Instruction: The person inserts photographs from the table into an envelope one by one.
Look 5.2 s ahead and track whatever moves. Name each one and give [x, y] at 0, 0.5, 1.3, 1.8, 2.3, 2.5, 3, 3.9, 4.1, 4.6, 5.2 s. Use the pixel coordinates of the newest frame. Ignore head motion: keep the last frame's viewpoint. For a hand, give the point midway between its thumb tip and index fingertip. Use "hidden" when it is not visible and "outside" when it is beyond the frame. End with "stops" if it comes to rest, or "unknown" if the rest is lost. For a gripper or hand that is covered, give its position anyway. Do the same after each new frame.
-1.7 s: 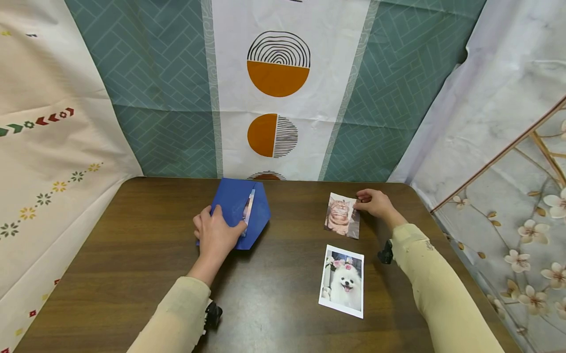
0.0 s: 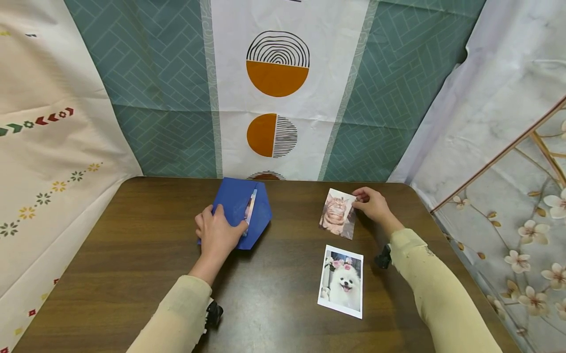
orange cat photograph: [339, 214] [332, 211] [301, 209] [278, 217] [273, 221] [274, 221] [266, 213] [259, 211] stops
right hand: [352, 200] [343, 191] [313, 188] [285, 196] [277, 199] [278, 198] [273, 192] [268, 191] [270, 191] [267, 191] [263, 193]

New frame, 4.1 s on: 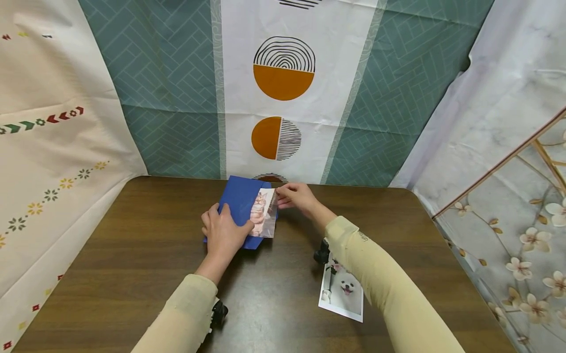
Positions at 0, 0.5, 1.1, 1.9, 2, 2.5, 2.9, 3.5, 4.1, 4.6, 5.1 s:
white dog photograph: [341, 285] [341, 285] [341, 285] [341, 285] [341, 285] [341, 285] [341, 285] [341, 285] [341, 285] [343, 283] [333, 277]
right hand: [273, 192] [270, 193] [266, 194] [262, 194] [261, 194] [262, 196] [283, 194] [312, 213] [331, 243] [339, 262] [328, 262]

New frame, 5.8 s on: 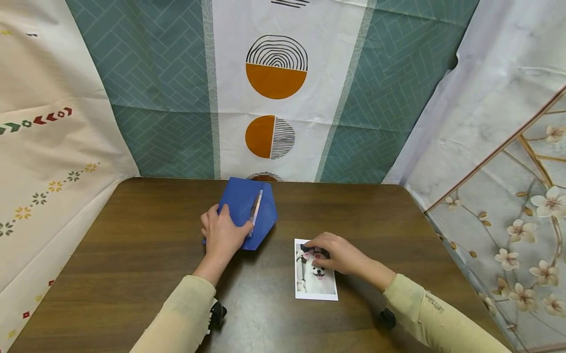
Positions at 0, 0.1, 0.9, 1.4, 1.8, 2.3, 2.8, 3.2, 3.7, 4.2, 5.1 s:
white dog photograph: [315, 270] [315, 270] [315, 269] [315, 268] [315, 268] [313, 268] [314, 271] [314, 271] [304, 255] [294, 245] [279, 233]
right hand: [306, 255] [306, 256] [323, 241] [324, 244] [326, 245] [325, 248] [323, 247] [319, 244] [317, 231] [306, 222] [286, 211]

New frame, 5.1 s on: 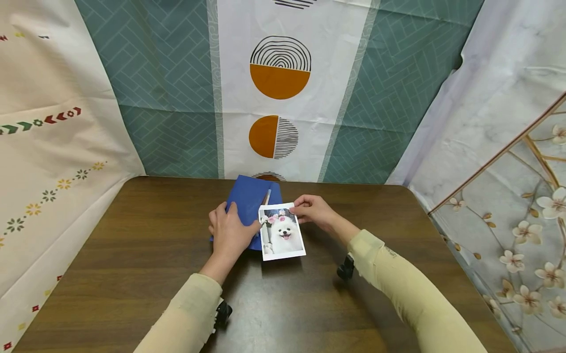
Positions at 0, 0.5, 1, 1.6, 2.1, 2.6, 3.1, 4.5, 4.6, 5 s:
white dog photograph: [281, 231] [273, 220] [268, 217] stops
right hand: [289, 211] [284, 201] [276, 199] [276, 200] [273, 197] stops

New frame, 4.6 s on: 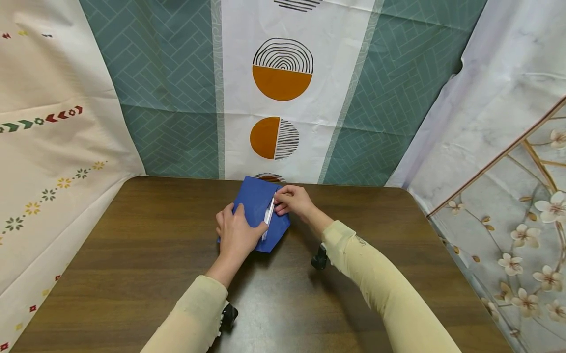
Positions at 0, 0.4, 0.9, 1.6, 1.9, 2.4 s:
blue envelope: [256, 212] [255, 212] [253, 214] [250, 220] [246, 223] [247, 227]
white dog photograph: [269, 216] [269, 216] [266, 216] [264, 221] [260, 224] [262, 226]
left hand: [250, 214] [251, 214] [247, 216] [244, 221] [239, 223] [241, 227]
right hand: [271, 197] [271, 197] [279, 195] [307, 201] [315, 208] [323, 215]

